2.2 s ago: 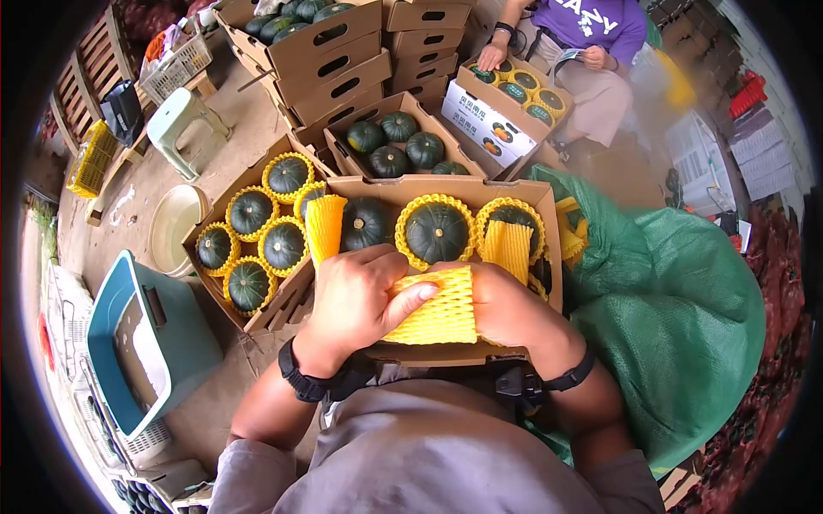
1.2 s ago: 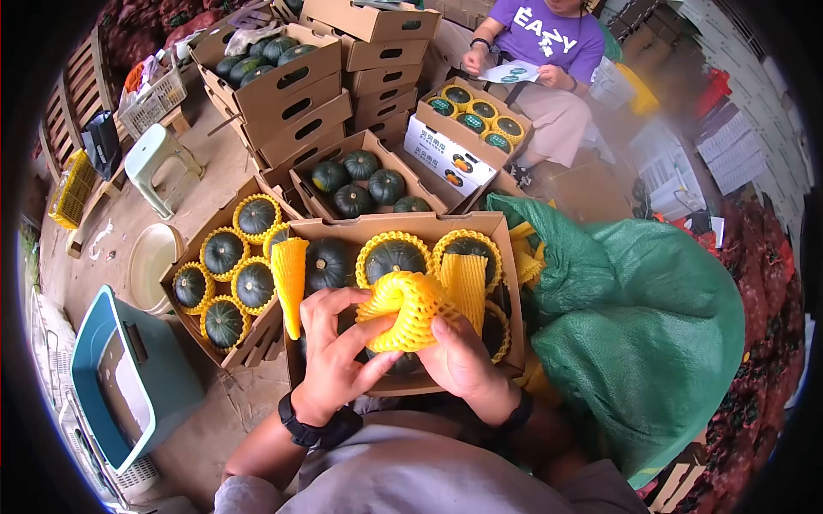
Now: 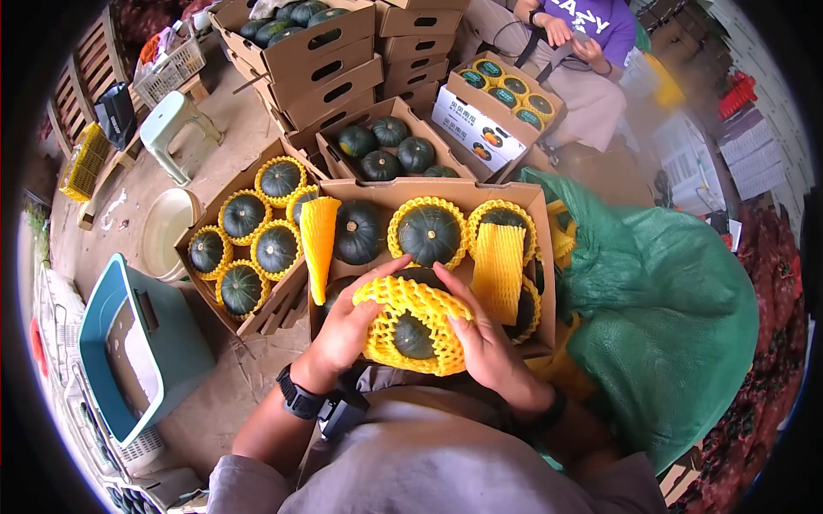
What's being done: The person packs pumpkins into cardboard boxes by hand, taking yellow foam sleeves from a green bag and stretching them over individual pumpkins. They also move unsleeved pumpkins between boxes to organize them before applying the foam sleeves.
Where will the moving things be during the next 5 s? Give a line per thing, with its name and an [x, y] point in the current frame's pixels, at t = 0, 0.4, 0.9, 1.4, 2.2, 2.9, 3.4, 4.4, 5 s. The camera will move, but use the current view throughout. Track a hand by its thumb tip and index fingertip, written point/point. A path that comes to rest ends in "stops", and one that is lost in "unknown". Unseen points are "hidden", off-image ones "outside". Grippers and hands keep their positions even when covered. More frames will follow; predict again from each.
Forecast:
yellow foam sleeve: [411, 321] [433, 320] [406, 315] [394, 329] [379, 303] stops
dark green pumpkin: [414, 321] [433, 330] [413, 314] [422, 323] [409, 308] stops
yellow foam sleeve: [319, 242] [319, 242] [319, 242] [319, 242] [401, 339] [469, 221] [431, 286] [247, 297] [302, 251]
dark green pumpkin: [337, 298] [337, 298] [337, 298] [337, 298] [337, 298] [337, 298] [337, 298] [343, 315] [359, 323]
left hand: [388, 295]/[399, 252] [377, 265]/[410, 251] [353, 327]/[382, 262] [326, 258]/[294, 218] [414, 341]/[370, 320] [454, 332]/[450, 274] [408, 318]/[407, 269] [204, 324]/[238, 263] [300, 374]/[339, 281]
right hand: [450, 316]/[440, 270] [495, 272]/[453, 281] [442, 316]/[441, 253] [428, 366]/[405, 297] [431, 338]/[405, 316] [488, 235]/[480, 215] [507, 275]/[448, 252] [371, 342]/[321, 305] [406, 268]/[378, 252]

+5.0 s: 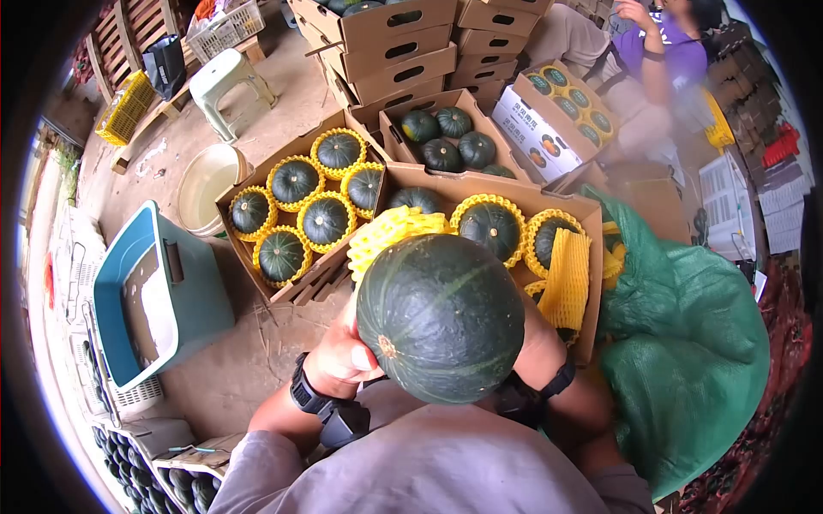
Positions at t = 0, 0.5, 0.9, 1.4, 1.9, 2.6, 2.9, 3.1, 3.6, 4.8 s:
yellow foam sleeve: [392, 231] [438, 253] [414, 257] [425, 261] [390, 301] [387, 304] [401, 305] [412, 326] stops
dark green pumpkin: [440, 316] [442, 284] [414, 256] [429, 278] [401, 317] [389, 308] [389, 305] [406, 288] stops
yellow foam sleeve: [566, 279] [566, 279] [566, 279] [566, 279] [566, 279] [566, 279] [561, 282] [562, 293] [510, 346] [467, 340]
left hand: [363, 361]/[410, 267] [445, 324]/[377, 233] [363, 267]/[388, 235] [418, 319]/[358, 224] [356, 290]/[403, 265] [359, 326]/[348, 327] [401, 313]/[400, 267] [477, 339]/[498, 268] [500, 351]/[474, 320] [419, 312]/[438, 302]
right hand: [486, 265]/[458, 245] [458, 252]/[457, 219] [427, 302]/[458, 208] [460, 274]/[464, 209] [400, 354]/[381, 254] [392, 341]/[375, 280] [537, 342]/[540, 288] [569, 318]/[562, 299] [498, 343]/[491, 320] [503, 281]/[497, 292]

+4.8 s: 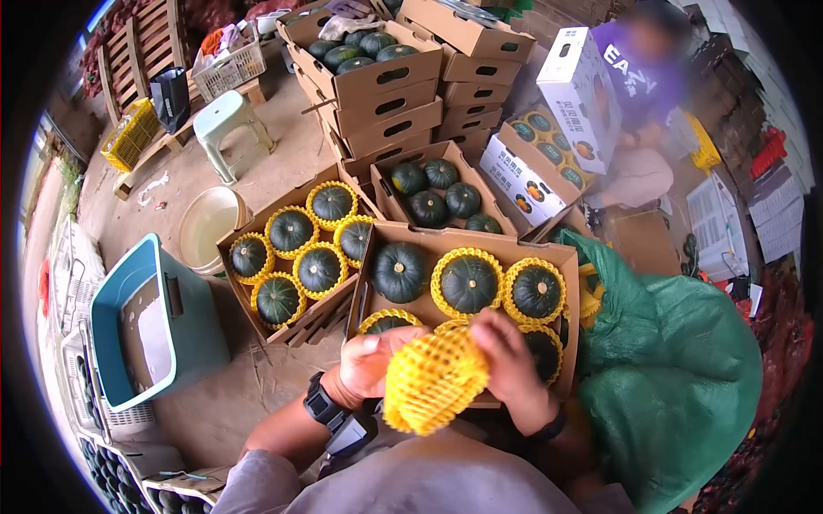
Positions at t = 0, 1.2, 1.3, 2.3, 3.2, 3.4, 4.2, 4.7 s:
yellow foam sleeve: [435, 378] [441, 325] [437, 317] [394, 277] [319, 183] stops
dark green pumpkin: [400, 271] [446, 324] [441, 316] [398, 278] [319, 183] stops
cardboard box of pumpkins: [463, 316] [463, 316] [463, 316] [465, 321] [338, 255] [288, 241] stops
large green woven bag: [669, 370] [669, 370] [669, 370] [669, 370] [669, 370] [669, 370] [669, 370] [712, 350]
left hand: [397, 354]/[415, 346] [420, 296]/[417, 262] [414, 295]/[407, 258] [359, 309]/[346, 317] [233, 327]/[237, 285] [231, 309]/[232, 278] [459, 258]/[465, 243] [496, 254]/[497, 252]
right hand: [475, 327]/[470, 337] [490, 300]/[488, 284] [478, 317]/[481, 281] [388, 312]/[383, 258] [436, 230]/[432, 198] [498, 392]/[283, 406] [603, 354]/[611, 344] [665, 323]/[663, 319]

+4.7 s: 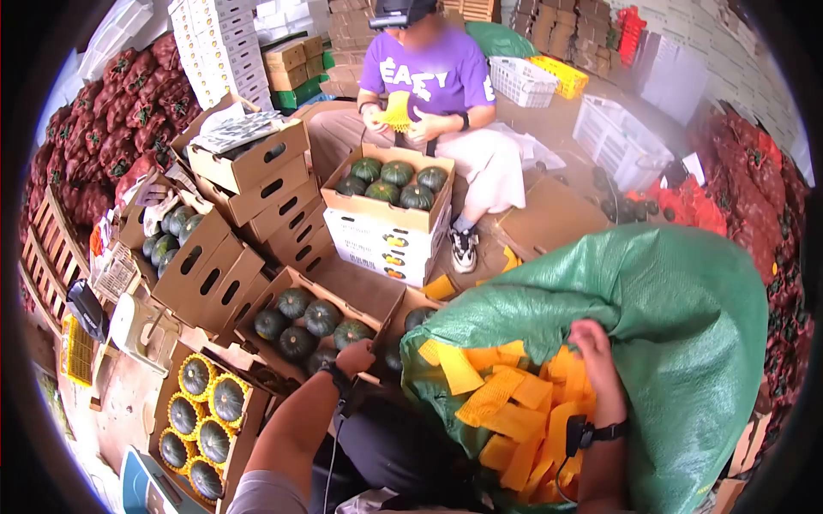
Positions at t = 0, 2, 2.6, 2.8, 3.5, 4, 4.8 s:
cardboard box of pumpkins: [406, 332] outside [352, 452] [353, 449] [346, 455] [345, 460] [321, 473]
large green woven bag: [649, 341] [575, 438] stops
right hand: [572, 338]/[572, 329] [481, 368]/[492, 346] [470, 400]/[470, 383] [480, 394]/[482, 377] [483, 396]/[485, 380] [486, 403]/[482, 373] [492, 401]/[491, 392]

